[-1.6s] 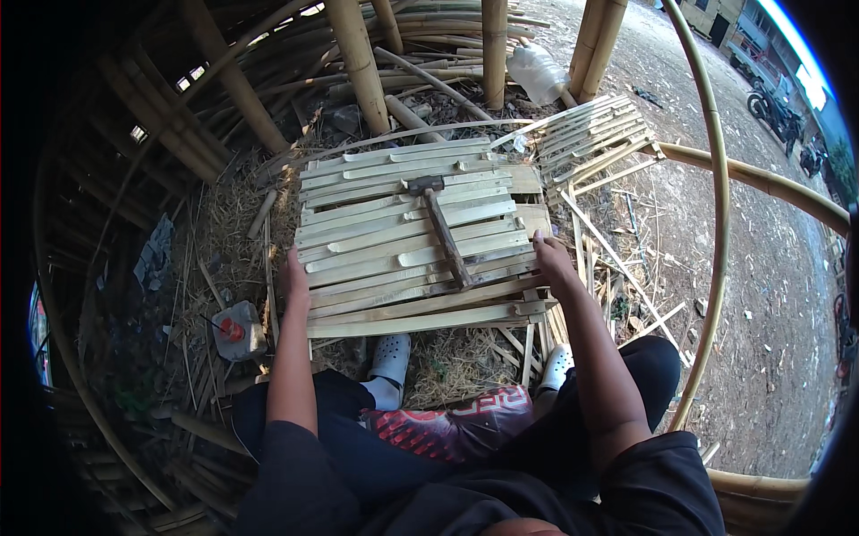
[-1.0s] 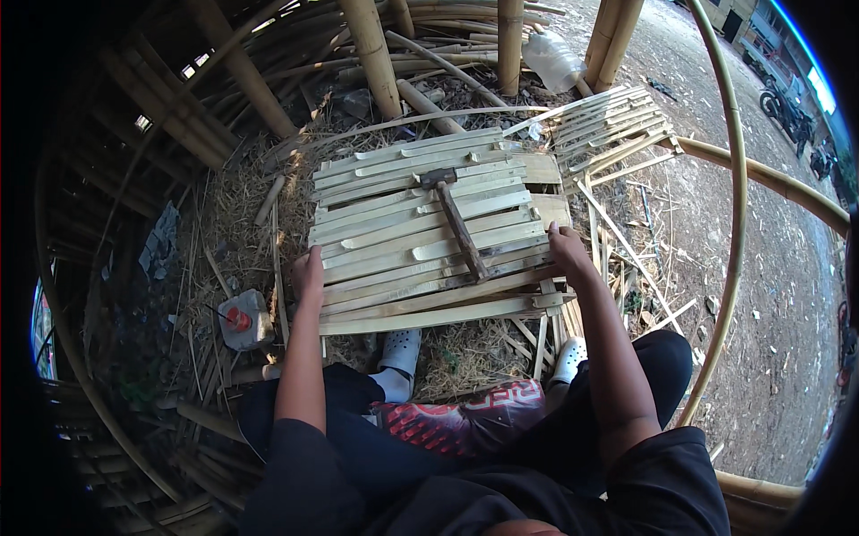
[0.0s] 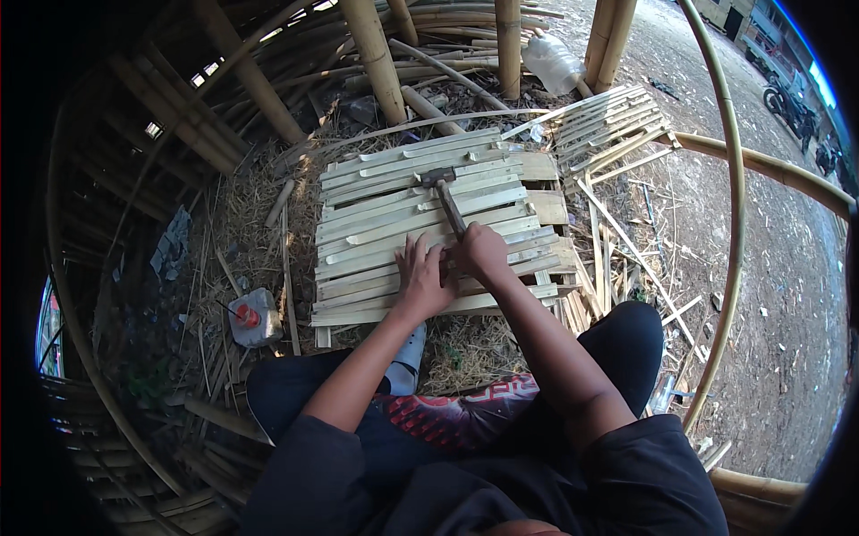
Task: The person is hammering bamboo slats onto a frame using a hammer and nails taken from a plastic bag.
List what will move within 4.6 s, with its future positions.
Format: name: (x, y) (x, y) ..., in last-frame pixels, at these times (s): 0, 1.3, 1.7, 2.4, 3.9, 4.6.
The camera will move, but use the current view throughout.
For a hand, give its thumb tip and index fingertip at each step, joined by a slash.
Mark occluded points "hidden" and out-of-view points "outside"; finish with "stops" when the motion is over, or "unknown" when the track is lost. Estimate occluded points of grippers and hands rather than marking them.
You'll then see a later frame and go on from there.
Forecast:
hammer with wooden handle: (451, 212) (454, 242) stops
left hand: (449, 277)/(441, 247) (304, 279)/(287, 252) (315, 344)/(315, 341) (352, 349)/(352, 342) (270, 313)/(271, 307) (307, 395)/(305, 384)
right hand: (450, 246)/(469, 241) (459, 260)/(468, 242) (377, 312)/(373, 297) (396, 321)/(390, 308) (411, 333)/(404, 317) (302, 394)/(290, 381)

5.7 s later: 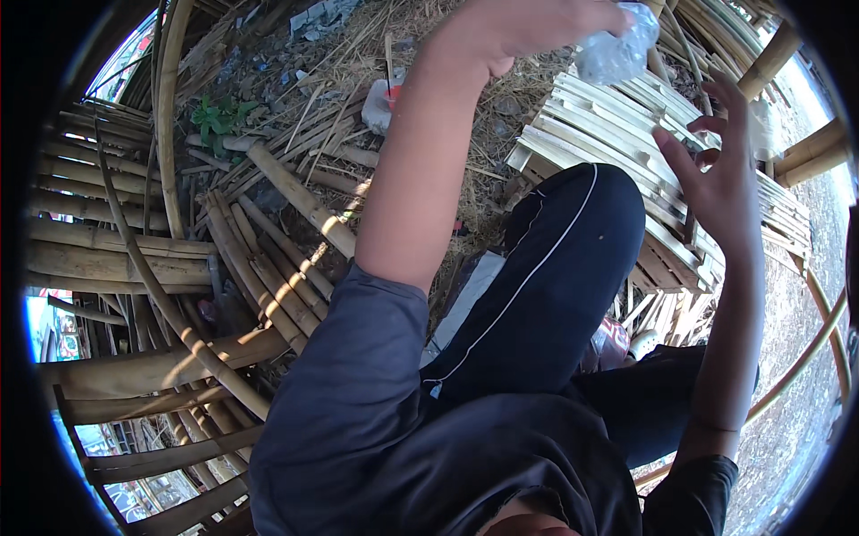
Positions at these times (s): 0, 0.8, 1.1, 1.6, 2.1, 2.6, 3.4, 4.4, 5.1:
clear plastic bag of nails: (615, 46) (504, 138) (520, 132) (544, 133) (550, 137) (544, 133) (750, 181) (749, 216) (733, 236)
red and black glove: hidden hidden (461, 221) (401, 156) (384, 155) (353, 176) stops
left hand: (614, 17)/(612, 34) (458, 231)/(462, 228) (449, 215)/(453, 212) (382, 152)/(383, 148) (357, 136)/(357, 132) (337, 139)/(330, 131) (751, 181)/(744, 161) (738, 205)/(728, 211) (686, 218)/(683, 213)
right hand: (666, 123)/(692, 81) (534, 146)/(536, 136) (547, 139)/(550, 131) (570, 138)/(575, 131) (574, 142)/(581, 141) (566, 139)/(573, 136) (749, 182)/(748, 166) (747, 231)/(735, 242) (760, 231)/(746, 228)

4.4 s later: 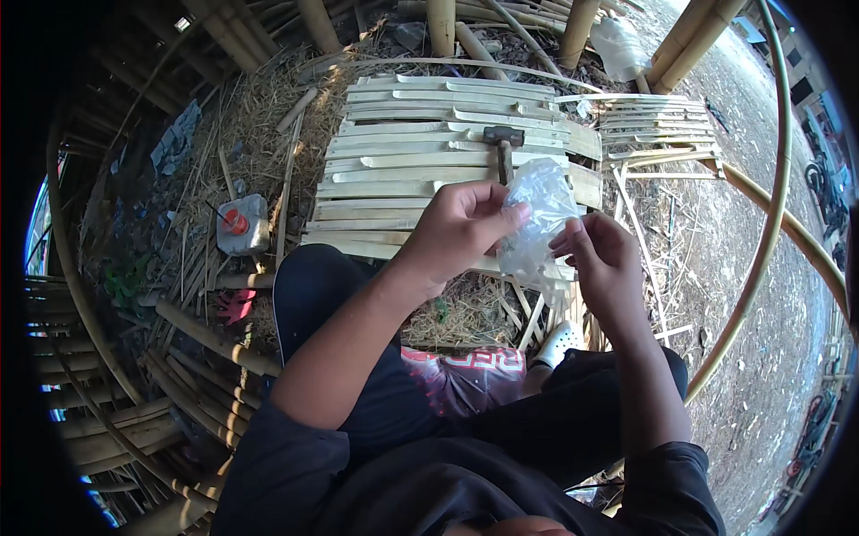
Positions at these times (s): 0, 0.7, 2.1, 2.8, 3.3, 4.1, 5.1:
clear plastic bag of nails: (540, 221) (533, 252) (557, 251) (557, 249) (541, 234) (538, 238) (538, 258)
small nail: hidden hidden hidden hidden hidden (537, 249) (556, 246)
left hand: (526, 208)/(526, 214) (479, 246)/(483, 236) (517, 252)/(523, 247) (514, 264)/(538, 239) (509, 240)/(528, 221) (509, 243)/(527, 225) (515, 252)/(528, 228)
right hand: (569, 222)/(562, 239) (586, 214)/(571, 215) (592, 241)/(566, 222) (575, 228)/(570, 222) (555, 255)/(563, 241) (565, 264)/(553, 252) (570, 234)/(570, 237)

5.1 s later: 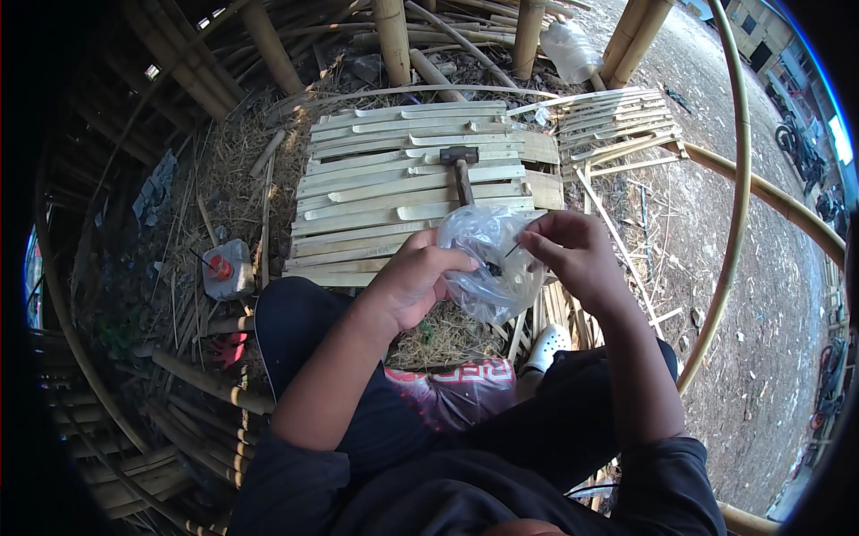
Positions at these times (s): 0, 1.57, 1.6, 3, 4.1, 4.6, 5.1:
hammer with wooden handle: (464, 185) (464, 185) (464, 185) (461, 188) (596, 159) (643, 235) (570, 221)
clear plastic bag of nails: (491, 261) (471, 340) (470, 340) (451, 343) stops
small nail: (513, 249) hidden hidden (462, 269) hidden hidden (525, 235)
left hand: (473, 261)/(485, 237) (446, 326)/(459, 321) (444, 327)/(456, 322) (456, 284)/(450, 275) (523, 232)/(523, 225) (516, 240)/(516, 231) (522, 238)/(523, 230)
right hand: (523, 236)/(526, 239) (557, 227)/(560, 226) (556, 228)/(559, 227) (459, 232)/(484, 221) (590, 189)/(607, 210) (624, 267)/(638, 286) (546, 255)/(559, 266)

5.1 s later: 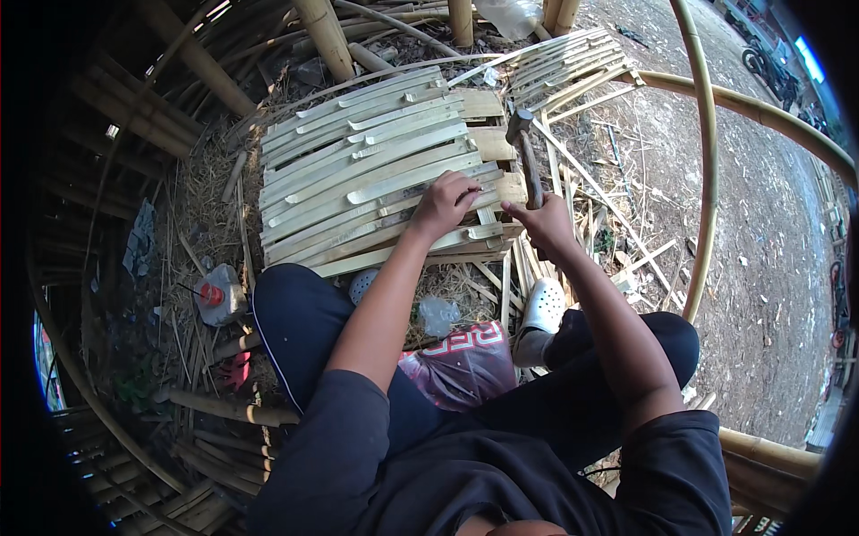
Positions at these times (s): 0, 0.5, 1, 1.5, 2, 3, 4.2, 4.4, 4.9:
hammer with wooden handle: (530, 170) (511, 170) (510, 168) (571, 128) (569, 195) (528, 207) (508, 214) (513, 204) (514, 207)
right hand: (504, 207)/(523, 216) (492, 201)/(519, 211) (488, 201)/(519, 213) (558, 152)/(561, 182) (564, 213)/(580, 239) (529, 230)/(545, 272) (520, 236)/(545, 274) (522, 231)/(548, 272) (523, 228)/(547, 269)

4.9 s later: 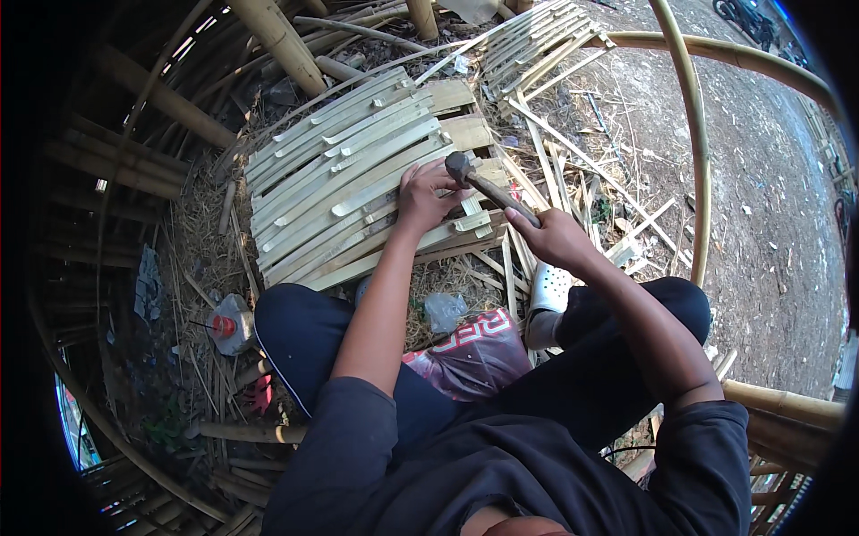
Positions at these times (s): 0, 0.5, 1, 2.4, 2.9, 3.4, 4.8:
hammer with wooden handle: (494, 194) (492, 191) (509, 168) (507, 165) (514, 173) stops
left hand: (469, 192)/(457, 190) (466, 196)/(456, 191) (457, 195)/(453, 182) (248, 238)/(249, 246) (266, 261)/(280, 263) (277, 278)/(279, 281) (277, 304)/(278, 299)
right hand: (508, 214)/(541, 250) (507, 213)/(540, 243) (521, 189)/(549, 234) (483, 189)/(489, 191) (492, 191)/(497, 194) (495, 197)/(496, 200) (492, 200)/(499, 196)

